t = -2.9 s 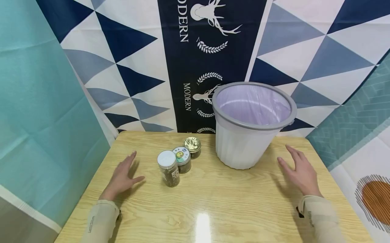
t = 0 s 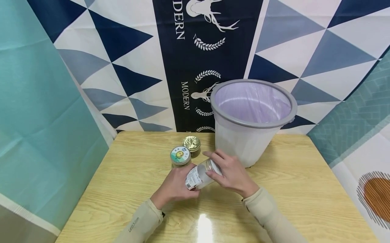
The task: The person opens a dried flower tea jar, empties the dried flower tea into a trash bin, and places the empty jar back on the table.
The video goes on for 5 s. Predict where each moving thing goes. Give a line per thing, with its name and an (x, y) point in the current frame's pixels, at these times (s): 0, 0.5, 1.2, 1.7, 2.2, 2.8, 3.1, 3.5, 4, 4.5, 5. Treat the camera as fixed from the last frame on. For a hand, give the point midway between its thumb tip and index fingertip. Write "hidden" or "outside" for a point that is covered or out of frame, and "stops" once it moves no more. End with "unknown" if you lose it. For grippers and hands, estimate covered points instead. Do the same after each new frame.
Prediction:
white round jar lid: (215, 167) (216, 166) (215, 165) (217, 169) (218, 168) (218, 169) (218, 168) (219, 169) (220, 170) (220, 172) (223, 172)
right hand: (210, 163) (214, 164) (215, 162) (216, 168) (215, 164) (215, 166) (215, 167) (216, 165) (217, 169) (218, 173) (223, 173)

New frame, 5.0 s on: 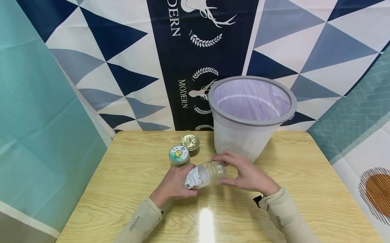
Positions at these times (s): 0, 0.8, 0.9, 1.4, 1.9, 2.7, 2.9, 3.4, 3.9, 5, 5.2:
tall clear labeled tea jar: (202, 175) (202, 173) (202, 173) (202, 173) (201, 173) (197, 170) (194, 162) (190, 134) (194, 120) (192, 90) (193, 84)
white round jar lid: (222, 171) (241, 175) (241, 176) (242, 181) (244, 185) (243, 184) (244, 167) stops
left hand: (203, 182) (203, 181) (203, 181) (203, 180) (201, 180) (198, 176) (196, 168) (192, 141) (195, 128) (192, 98) (191, 91)
right hand: (221, 172) (237, 174) (238, 175) (242, 181) (245, 184) (244, 176) (243, 167) (254, 123) (250, 124) (249, 129) (248, 130)

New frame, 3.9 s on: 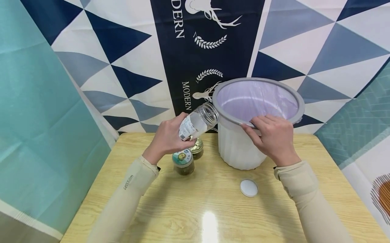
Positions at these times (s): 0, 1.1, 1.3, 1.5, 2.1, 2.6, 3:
tall clear labeled tea jar: (198, 122) (196, 92) (197, 86) (199, 77) (204, 68) (208, 66) (213, 63)
white trash bin with gray rim and purple liner: (253, 124) (247, 124) stops
left hand: (199, 130) (196, 100) (195, 93) (196, 83) (200, 69) (204, 63) (208, 58)

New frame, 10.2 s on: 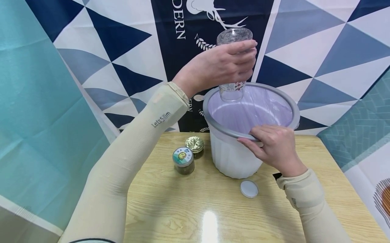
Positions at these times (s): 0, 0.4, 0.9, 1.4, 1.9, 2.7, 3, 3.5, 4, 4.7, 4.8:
tall clear labeled tea jar: (233, 65) (231, 65) (218, 74) (205, 81) (189, 91) (164, 125) (160, 133) (154, 140) (155, 145) (151, 147) (151, 147)
left hand: (246, 54) (245, 57) (229, 65) (206, 71) (187, 90) (174, 127) (170, 135) (166, 141) (165, 146) (162, 148) (162, 149)
right hand: (255, 143) (256, 142) (256, 142) (250, 135) (239, 129) (196, 137) (183, 142) (170, 145) (167, 148) (170, 149) (171, 148)

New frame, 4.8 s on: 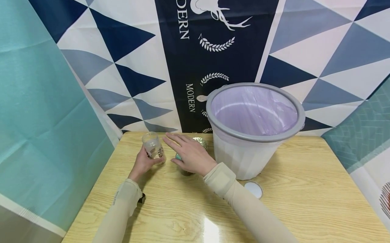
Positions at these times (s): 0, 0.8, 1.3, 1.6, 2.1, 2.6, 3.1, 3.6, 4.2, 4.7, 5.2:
short tea jar with green and white lid: (182, 165) (182, 165) (187, 162) (186, 161) (181, 153) (184, 159) (193, 170) (198, 177) (200, 178) (204, 178) (205, 177)
left hand: (164, 150) (177, 168) (194, 162) (194, 162) (190, 154) (193, 159) (200, 171) (208, 177) (211, 180) (213, 184) (215, 183)
right hand: (174, 149) (186, 148) (191, 151) (194, 152) (196, 150) (197, 149) (198, 158) (201, 169) (203, 173) (208, 178) (210, 177)

